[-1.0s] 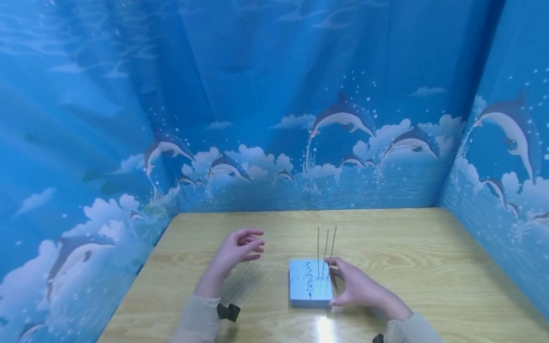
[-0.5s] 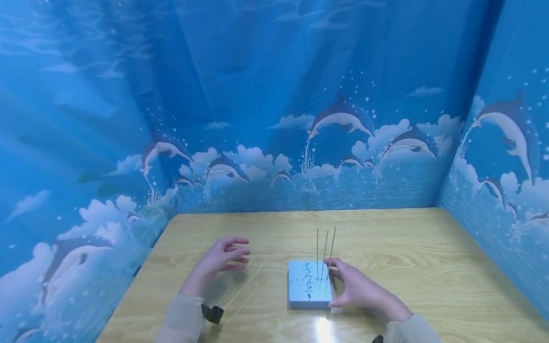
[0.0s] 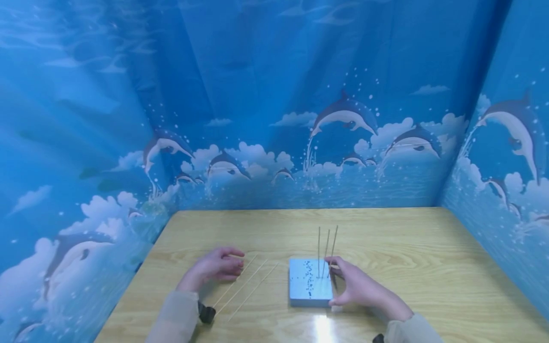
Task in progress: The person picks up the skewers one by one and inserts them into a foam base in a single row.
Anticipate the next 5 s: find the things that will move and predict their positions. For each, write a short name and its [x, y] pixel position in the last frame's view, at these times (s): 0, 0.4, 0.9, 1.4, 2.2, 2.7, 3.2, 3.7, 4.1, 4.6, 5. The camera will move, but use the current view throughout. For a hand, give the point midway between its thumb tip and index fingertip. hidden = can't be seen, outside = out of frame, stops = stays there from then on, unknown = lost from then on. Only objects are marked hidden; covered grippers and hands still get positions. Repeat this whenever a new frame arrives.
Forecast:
thin bamboo skewer: [236, 279] [236, 279] [236, 279] [236, 279] [236, 278] [234, 275] [233, 269] [244, 259] [257, 253] [277, 252] [293, 250]
left hand: [240, 260] [238, 266] [238, 271] [241, 274] [238, 275] [237, 271] [236, 261] [247, 252] [257, 246] [276, 242] [292, 240]

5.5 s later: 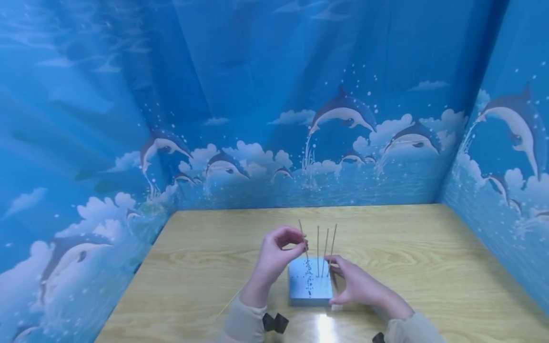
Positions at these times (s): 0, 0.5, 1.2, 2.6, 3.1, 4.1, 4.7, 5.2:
left hand: [305, 242] [311, 244] [313, 245] [315, 246] [314, 246] [309, 245] [272, 234] [257, 238]

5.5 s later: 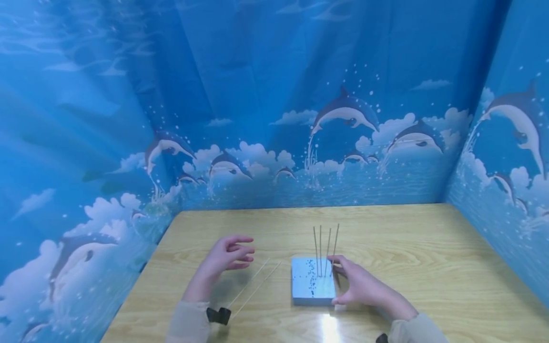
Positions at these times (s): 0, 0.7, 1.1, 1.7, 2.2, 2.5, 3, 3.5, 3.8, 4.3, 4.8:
thin bamboo skewer: [245, 287] [245, 287] [245, 287] [245, 287] [245, 286] [244, 285] [244, 282] [241, 278] [245, 272] [256, 257] [270, 252]
left hand: [250, 245] [250, 263] [249, 267] [252, 274] [252, 276] [250, 275] [249, 275] [247, 270] [253, 259] [257, 248] [270, 241]

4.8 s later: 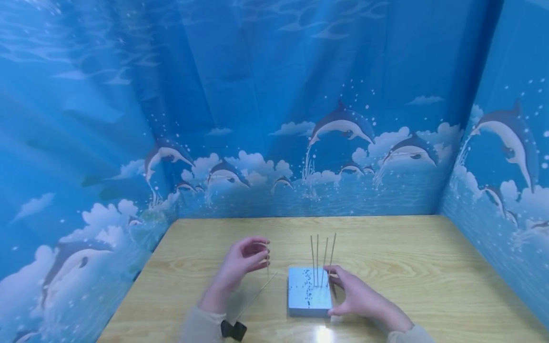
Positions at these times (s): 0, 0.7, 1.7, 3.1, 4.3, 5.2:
thin bamboo skewer: [268, 260] [297, 257] [307, 261] stops
left hand: [267, 249] [296, 250] [307, 254] [308, 256] [309, 258] [277, 245]

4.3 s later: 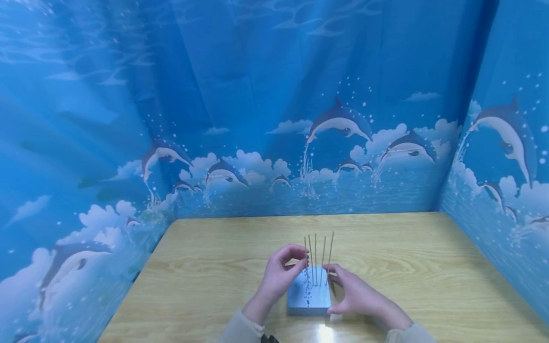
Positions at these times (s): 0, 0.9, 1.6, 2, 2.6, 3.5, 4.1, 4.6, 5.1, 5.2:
left hand: [308, 257] [276, 244] [257, 252] [255, 269] [251, 279] [258, 292] [255, 292] [252, 293] [253, 284] [254, 282]

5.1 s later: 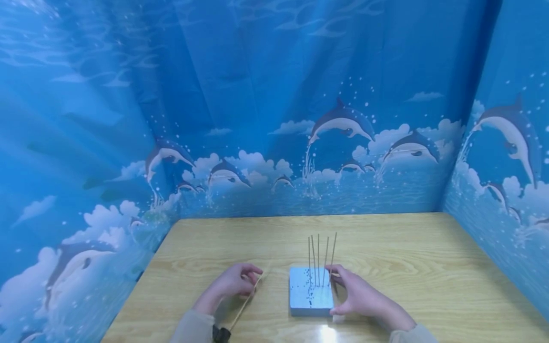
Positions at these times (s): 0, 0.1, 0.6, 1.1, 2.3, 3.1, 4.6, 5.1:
thin bamboo skewer: [251, 293] [254, 290] [261, 280] [267, 269] [290, 259] [298, 258] [301, 261] [301, 262]
left hand: [256, 284] [257, 282] [263, 273] [267, 262] [291, 255] [299, 256] [302, 260] [303, 259]

